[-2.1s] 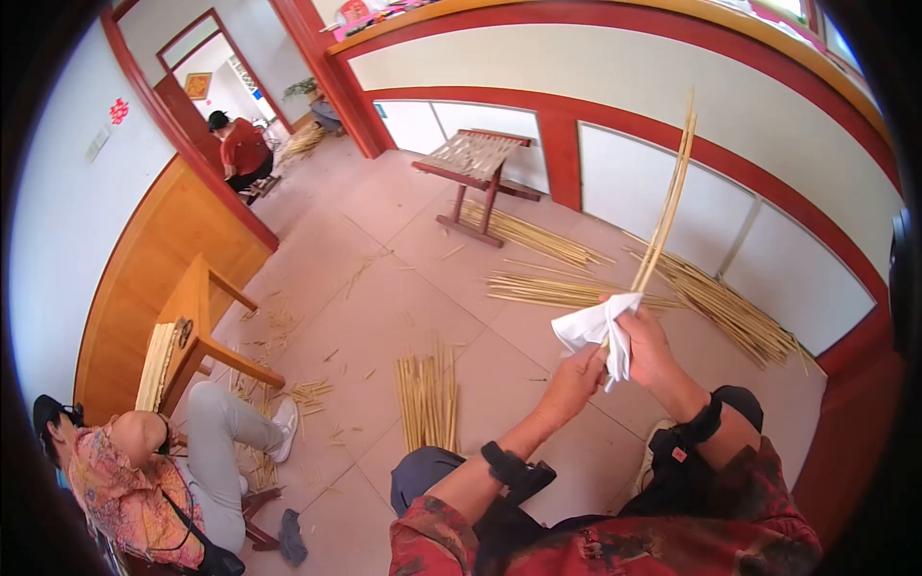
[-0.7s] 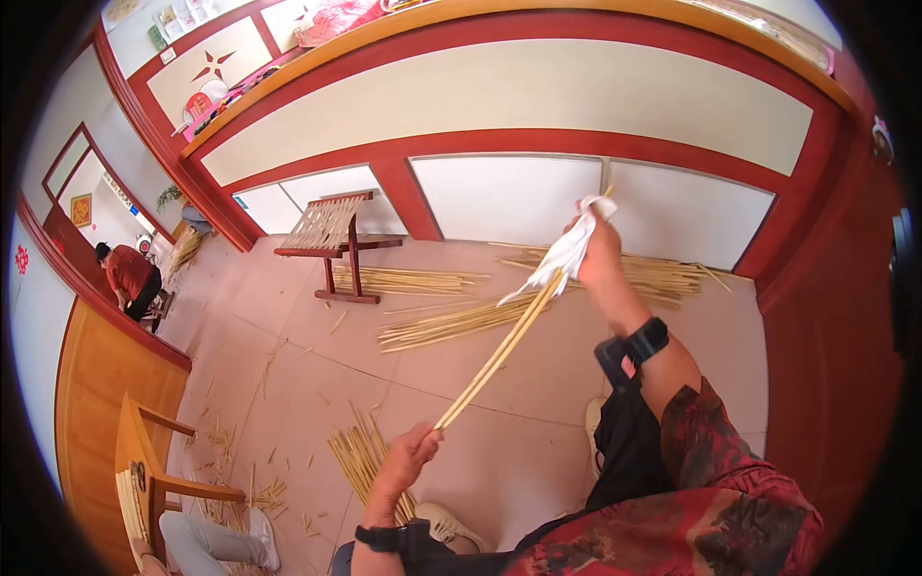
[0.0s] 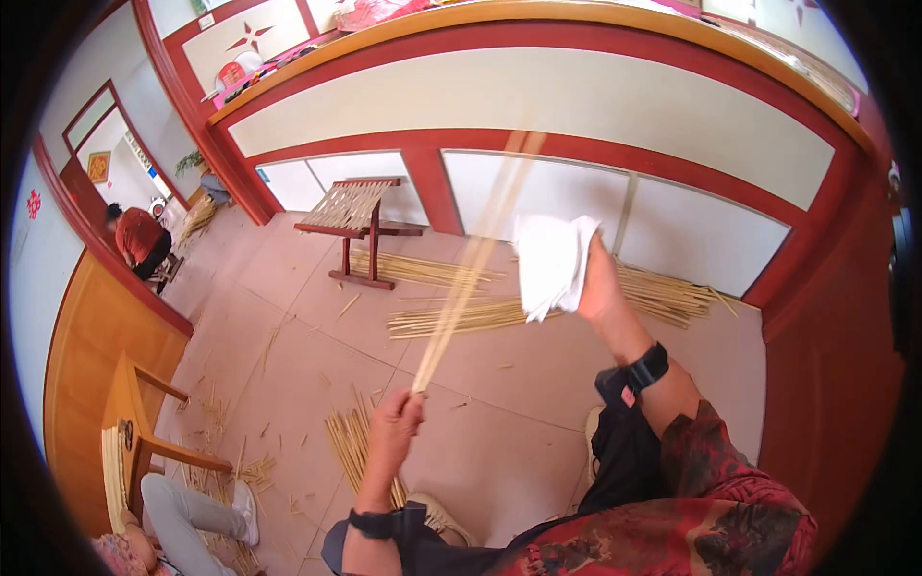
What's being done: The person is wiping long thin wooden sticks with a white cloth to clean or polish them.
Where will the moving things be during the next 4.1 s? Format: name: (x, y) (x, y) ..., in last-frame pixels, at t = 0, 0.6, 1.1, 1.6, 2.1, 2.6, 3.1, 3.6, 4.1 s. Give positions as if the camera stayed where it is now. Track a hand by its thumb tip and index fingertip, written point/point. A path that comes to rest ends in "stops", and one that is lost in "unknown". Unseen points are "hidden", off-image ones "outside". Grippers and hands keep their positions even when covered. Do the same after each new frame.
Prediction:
white cloth: (550, 262) (474, 342) (563, 261) (524, 290) (513, 328) (647, 214) (474, 320) (511, 353) (543, 303)
pair of thin wooden sticks: (468, 281) (493, 280) (521, 318) (474, 287) (526, 312) (493, 346) (498, 304) (432, 376) (412, 396)
left hand: (422, 399)/(425, 401) (477, 392)/(476, 380) (471, 413)/(468, 408) (455, 401)/(470, 411) (502, 401)/(515, 417) (422, 432)/(432, 440) (481, 400)/(491, 404) (432, 391)/(426, 374) (390, 419)/(388, 416)
right hand: (591, 224)/(549, 221) (492, 324)/(482, 321) (580, 231)/(567, 226) (528, 279)/(511, 278) (540, 253)/(526, 254) (678, 213)/(665, 205) (499, 287)/(475, 289) (484, 367)/(480, 360) (522, 319)/(521, 317)

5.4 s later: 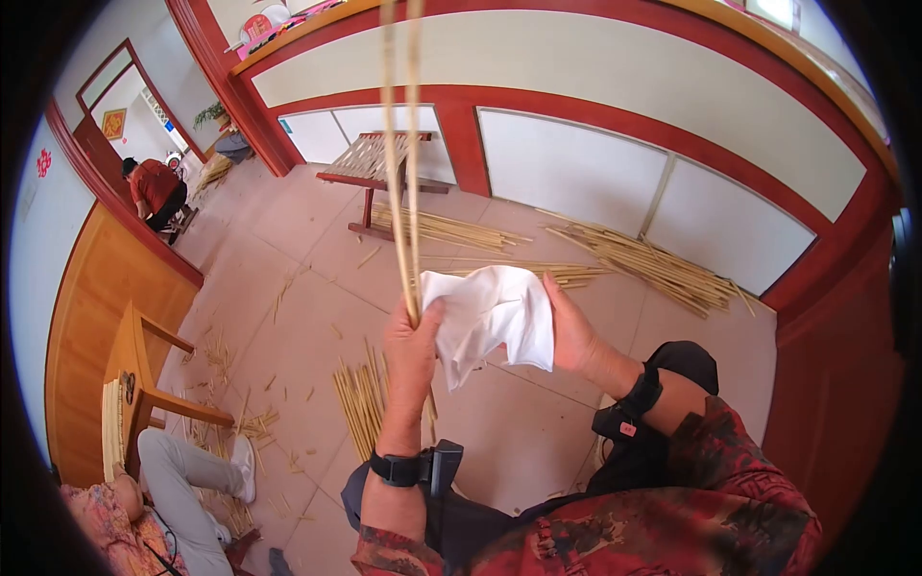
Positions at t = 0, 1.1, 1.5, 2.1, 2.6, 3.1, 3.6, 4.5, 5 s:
white cloth: (493, 317) (475, 363) (496, 382) (490, 313) (540, 285) (571, 251) (669, 211) (585, 241) (630, 227)
pair of thin wooden sticks: (406, 230) (411, 237) (474, 259) (524, 262) (548, 280) (564, 287) (509, 275) (550, 286) (469, 275)
left hand: (444, 304)/(439, 294) (443, 303)/(447, 298) (464, 321)/(455, 314) (517, 340)/(525, 358) (508, 342)/(527, 349) (518, 367)/(517, 377) (439, 375)/(443, 376) (504, 366)/(500, 367) (435, 356)/(436, 353)
right hand: (548, 271)/(500, 286) (480, 373)/(463, 386) (486, 402)/(457, 380) (515, 308)/(495, 306) (559, 250)/(538, 252) (594, 217)/(576, 217) (702, 193)/(689, 185) (613, 207)/(595, 205) (642, 199)/(631, 195)

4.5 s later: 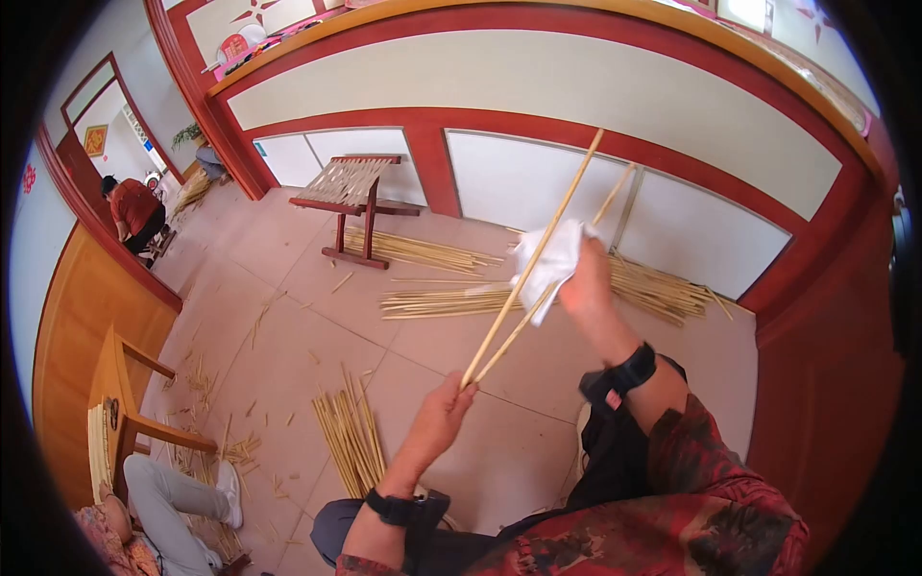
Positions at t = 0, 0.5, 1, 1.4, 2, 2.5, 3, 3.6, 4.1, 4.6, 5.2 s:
white cloth: (550, 262) (597, 245) (488, 336) (487, 338) (484, 340) (486, 342) (619, 225) (463, 328) (585, 238) (521, 268) (464, 372)
pair of thin wooden sticks: (516, 310) (436, 300) (478, 300) (496, 318) (489, 298) (506, 284) (503, 329) (496, 283) (518, 326) (425, 394) (421, 333)
left hand: (474, 389)/(470, 390) (406, 382)/(407, 378) (443, 374)/(440, 346) (456, 383)/(463, 350) (471, 376)/(478, 381) (487, 378)/(490, 388) (420, 409)/(422, 418) (483, 378)/(495, 392) (451, 404)/(453, 410) (412, 407)/(400, 408) (393, 364)/(386, 347)
right hand: (577, 227)/(559, 226) (607, 217)/(596, 214) (494, 303)/(483, 306) (494, 307)/(480, 311) (488, 316)/(473, 323) (498, 320)/(485, 324) (650, 198)/(639, 196) (496, 307)/(481, 302) (607, 205)/(593, 205) (515, 280)/(505, 280) (460, 362)/(456, 357)

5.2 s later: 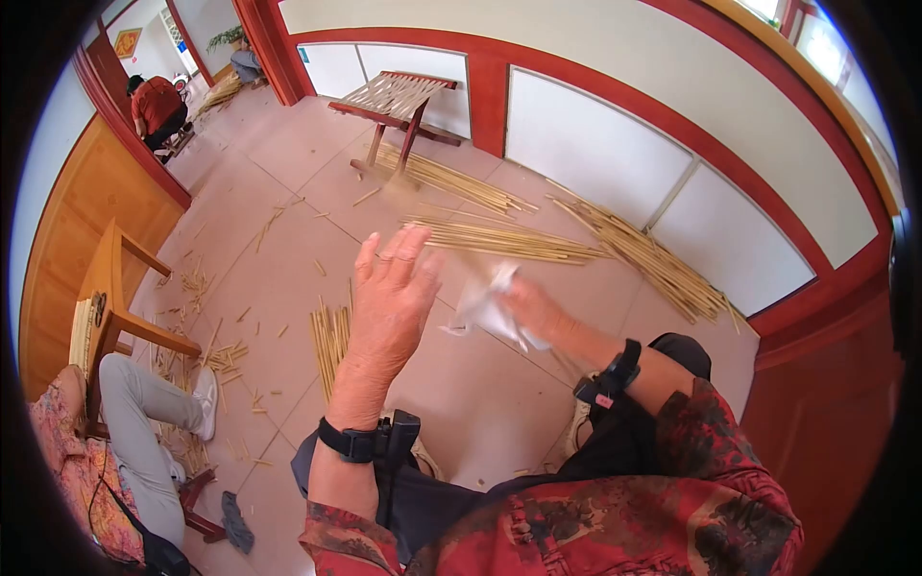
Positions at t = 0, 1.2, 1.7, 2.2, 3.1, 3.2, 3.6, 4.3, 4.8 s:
white cloth: (494, 307) (504, 284) (579, 223) (691, 203) (514, 252) (528, 247) (541, 241) (521, 270) (537, 257)
pair of thin wooden sticks: (458, 256) (535, 232) (577, 254) (438, 253) (511, 195) (525, 197) (559, 251) (561, 206) (563, 215)
left hand: (436, 278)/(434, 256) (511, 311)/(516, 329) (524, 340)/(524, 356) (407, 329)/(404, 334) (499, 295)/(487, 297) (495, 291)/(483, 293) (530, 318)/(526, 321) (528, 306)/(533, 319) (528, 307)/(531, 317)
right hand: (494, 296)/(488, 290) (526, 277)/(509, 277) (607, 191)/(594, 195) (718, 188)/(706, 181) (518, 273)/(506, 252) (521, 267)/(511, 251) (540, 245)/(532, 242) (540, 255)/(522, 256) (556, 235)/(541, 232)

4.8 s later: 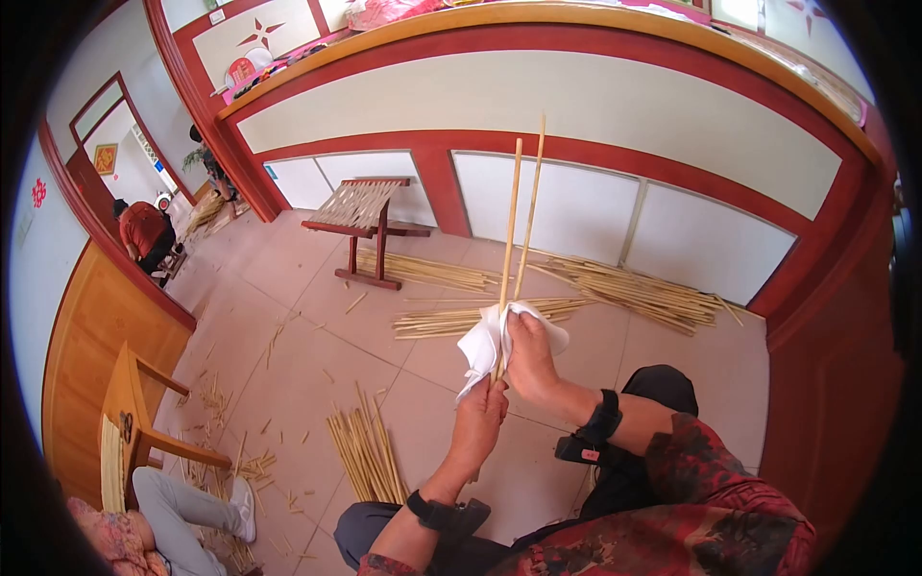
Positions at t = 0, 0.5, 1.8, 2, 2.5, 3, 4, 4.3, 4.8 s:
white cloth: (498, 338) (617, 237) (479, 367) (483, 345) (652, 222) (642, 222) (549, 295) (550, 320) (557, 359)
pair of thin wooden sticks: (511, 295) (532, 350) (507, 306) (520, 308) (529, 364) (303, 427) hidden hidden hidden
left hand: (499, 385)/(505, 392) (464, 439)/(460, 438) (496, 392)/(510, 400) (500, 391)/(512, 402) (452, 442)/(453, 446) (308, 494)/(309, 495) (315, 486)/(320, 484) (435, 410)/(446, 400) (491, 422)/(491, 416)
right hand: (510, 315)/(497, 315) (630, 213)/(626, 213) (494, 351)/(485, 354) (510, 320)/(500, 323) (674, 207)/(664, 204) (660, 196)/(646, 187) (546, 258)/(538, 268) (541, 310)/(549, 311) (536, 339)/(534, 336)

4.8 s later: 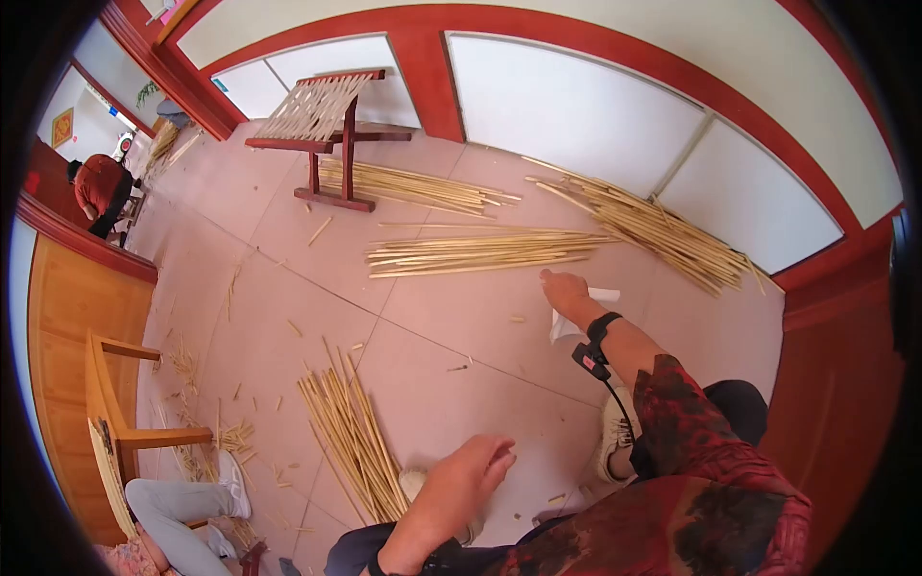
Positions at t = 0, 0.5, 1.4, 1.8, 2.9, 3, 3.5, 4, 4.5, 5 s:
white cloth: (573, 314) (550, 299) (555, 311) (489, 367) (537, 411) (532, 417) (519, 415) (512, 444) (571, 373) (547, 405)
pair of thin wooden sticks: hidden (481, 269) (483, 288) (446, 219) (439, 334) (437, 324) (429, 324) (469, 315) (464, 299) (506, 305)
left hand: (511, 462)/(508, 445) (511, 446)/(507, 430) (516, 457)/(507, 439) (428, 394)/(423, 375) (477, 428)/(477, 414) (482, 421)/(477, 402) (444, 407)/(438, 398) (449, 412)/(443, 405) (466, 402)/(475, 397) (494, 411)/(501, 414)
right hand: (548, 286)/(545, 280) (537, 267)/(533, 258) (533, 288)/(533, 287) (471, 326)/(469, 325) (538, 378)/(506, 337) (532, 417)/(500, 370) (524, 428)/(512, 396) (531, 435)/(536, 420) (616, 311)/(569, 313) (551, 365)/(523, 351)

